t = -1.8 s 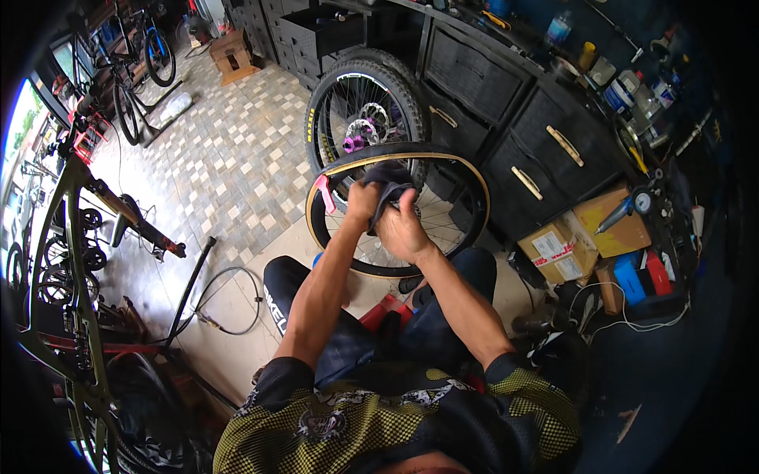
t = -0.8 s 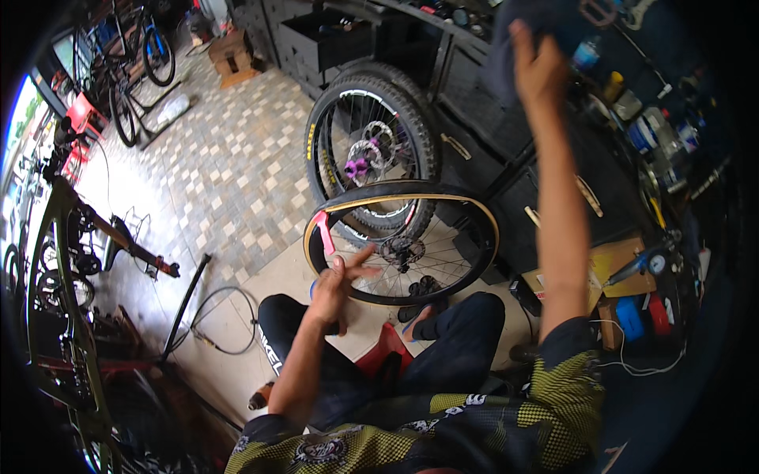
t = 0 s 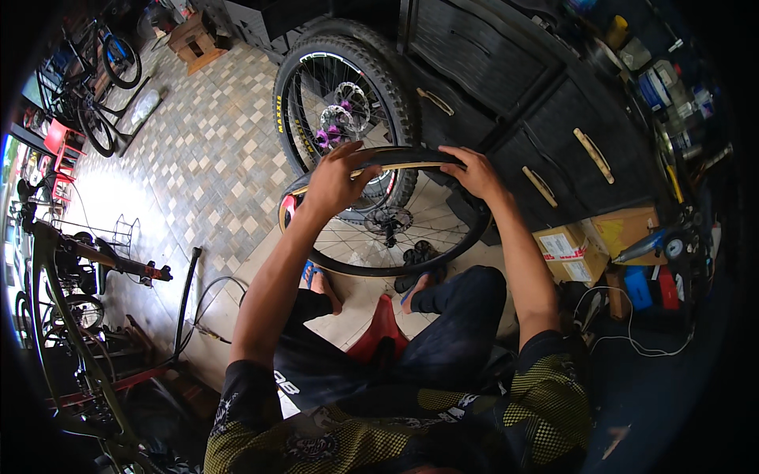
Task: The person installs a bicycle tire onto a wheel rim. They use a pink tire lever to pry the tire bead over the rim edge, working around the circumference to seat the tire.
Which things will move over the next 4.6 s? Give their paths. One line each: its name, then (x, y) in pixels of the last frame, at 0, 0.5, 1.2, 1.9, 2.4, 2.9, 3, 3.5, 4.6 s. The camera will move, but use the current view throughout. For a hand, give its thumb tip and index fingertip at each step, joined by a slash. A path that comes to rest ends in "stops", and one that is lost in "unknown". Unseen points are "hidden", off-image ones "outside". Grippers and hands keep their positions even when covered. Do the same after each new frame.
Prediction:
black bicycle wheel with tan-wall tire: (387, 214) (383, 218) (376, 228) (373, 236) (296, 223) (206, 223) (204, 224) (262, 227) (326, 220)
left hand: (377, 171)/(370, 152) (391, 175)/(371, 158) (346, 168)/(338, 158) (294, 241)/(280, 226) (114, 215)/(116, 182) (119, 132)/(113, 151) (126, 135)/(119, 157) (198, 203)/(200, 214) (239, 261)/(206, 234)
right hand: (442, 166)/(442, 148) (417, 166)/(422, 160) (404, 169)/(410, 164) (422, 190)/(426, 178) (402, 30)/(399, 9) (257, 242)/(252, 173) (260, 286)/(246, 225) (289, 310)/(287, 270) (409, 247)/(421, 231)

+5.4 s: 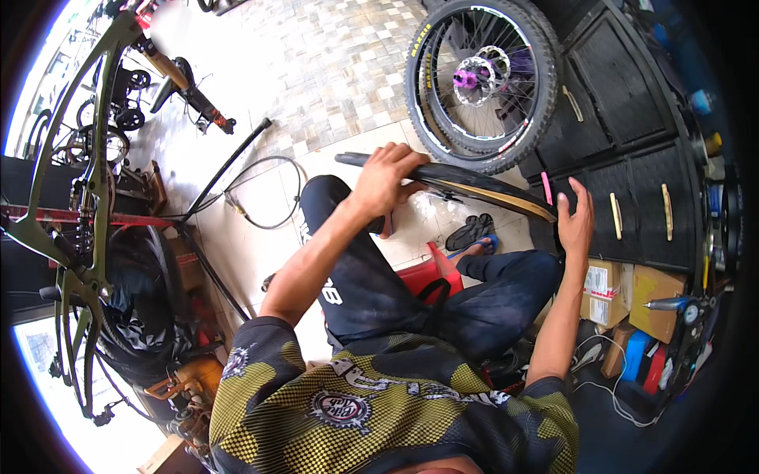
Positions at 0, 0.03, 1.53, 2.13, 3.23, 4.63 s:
black bicycle wheel with tan-wall tire: (451, 187) (452, 185) (458, 171) (458, 159) (458, 149) (422, 117)
pink tire lever: (547, 187) (547, 187) (547, 187) (547, 187) (547, 187) (460, 153)
left hand: (421, 189)/(426, 162) (427, 191)/(433, 164) (380, 142)/(389, 136) (442, 161)/(446, 135) (450, 144)/(443, 115) (426, 189)/(403, 156)
right hand: (561, 198)/(573, 179) (553, 198)/(565, 176) (507, 189)/(526, 167) (464, 167)/(469, 140) (446, 141)/(463, 127) (436, 163)/(439, 156)

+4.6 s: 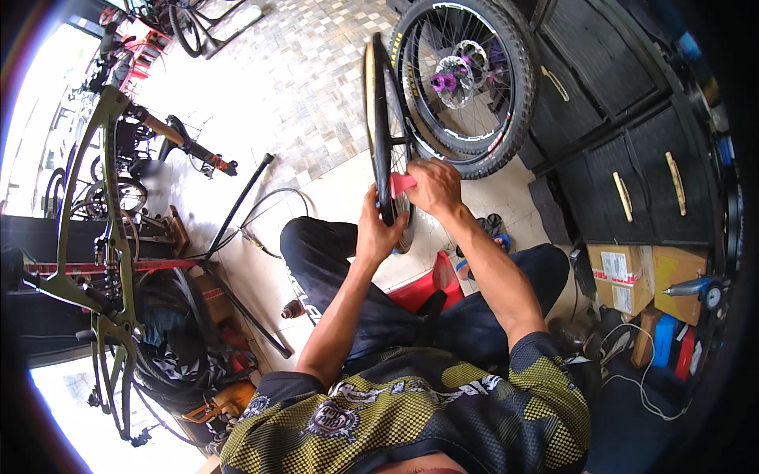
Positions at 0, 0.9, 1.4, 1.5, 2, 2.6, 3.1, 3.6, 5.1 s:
black bicycle wheel with tan-wall tire: (389, 142) (400, 157) (394, 158) (394, 157) (382, 167) (376, 178) (374, 174) (374, 178) (360, 160)
pink tire lever: (402, 184) (424, 170) (415, 170) (416, 171) (378, 172) (347, 180) (355, 209) (368, 185) (366, 87)
left hand: (405, 212)/(379, 184) (425, 204)/(398, 174) (423, 205)/(395, 175) (423, 206)/(396, 177) (380, 199)/(370, 177) (344, 193)/(338, 179) (338, 176)/(339, 178) (357, 167)/(347, 170) (310, 197)/(308, 212)
right hand: (412, 185)/(413, 177) (432, 172)/(439, 162) (436, 174)/(423, 156) (431, 181)/(416, 162) (387, 181)/(397, 167) (359, 190)/(362, 168) (372, 193)/(373, 188) (366, 181)/(365, 188) (370, 100)/(376, 101)

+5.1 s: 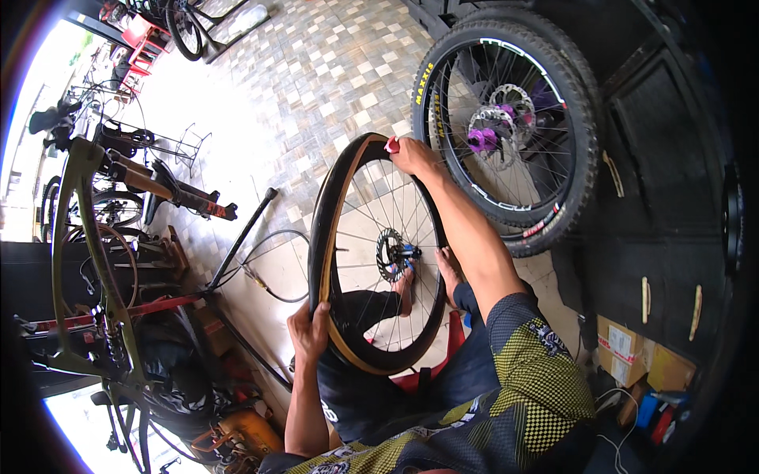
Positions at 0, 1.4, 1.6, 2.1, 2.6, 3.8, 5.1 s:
pink tire lever: (393, 146) (390, 144) (376, 145) (365, 144) (371, 147) (376, 152) (370, 149)
left hand: (325, 301)/(323, 312) (345, 326)/(340, 319) (345, 327)/(339, 319) (343, 327)/(337, 311) (327, 309)/(321, 307) (355, 329)/(354, 330) (365, 325)/(345, 319)
right hand: (394, 154)/(400, 152) (409, 158)/(409, 158) (397, 156)/(398, 155) (388, 156)/(386, 155) (384, 141)/(382, 135) (416, 138)/(412, 152) (395, 125)/(388, 140)

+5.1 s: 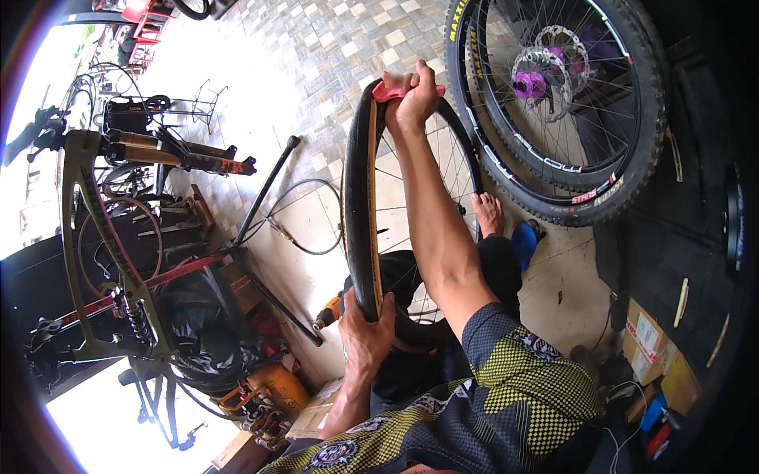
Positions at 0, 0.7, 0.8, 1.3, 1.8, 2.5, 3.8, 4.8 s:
black bicycle wheel with tan-wall tire: (412, 216) (410, 221) (411, 222) (409, 221) (402, 222) (411, 225) (412, 238) (414, 216)
pink tire lever: (394, 91) (388, 92) (396, 88) (389, 91) (393, 98) (391, 123) (387, 129) (387, 129)
left hand: (389, 299)/(366, 290) (391, 318)/(367, 292) (392, 319)/(372, 290) (390, 315)/(378, 296) (388, 322)/(382, 297) (403, 323)/(396, 302) (355, 273)/(368, 266) (339, 285)/(324, 284)
right hand: (424, 62)/(416, 80) (417, 61)/(412, 82) (427, 57)/(420, 77) (429, 54)/(428, 81) (445, 69)/(437, 89) (449, 94)/(452, 119) (364, 264)/(362, 255) (369, 294)/(386, 252)

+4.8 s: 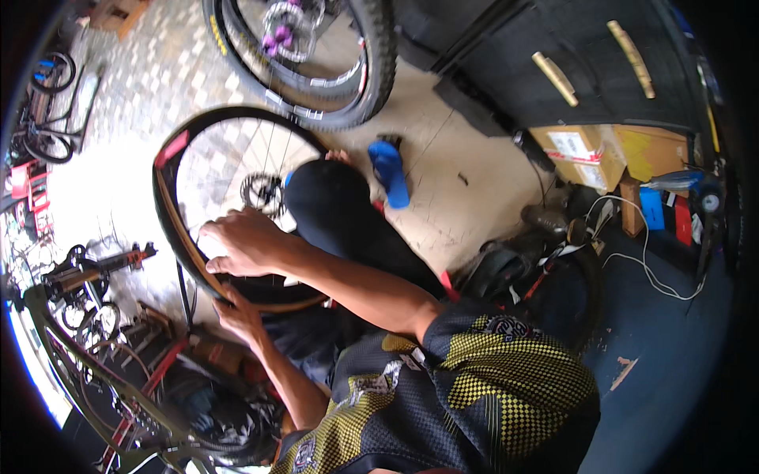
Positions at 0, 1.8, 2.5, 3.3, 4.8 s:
left hand: (226, 287)/(222, 295) (234, 285)/(234, 292) (233, 275)/(235, 286) (229, 267)/(224, 270) (235, 278)/(230, 284)

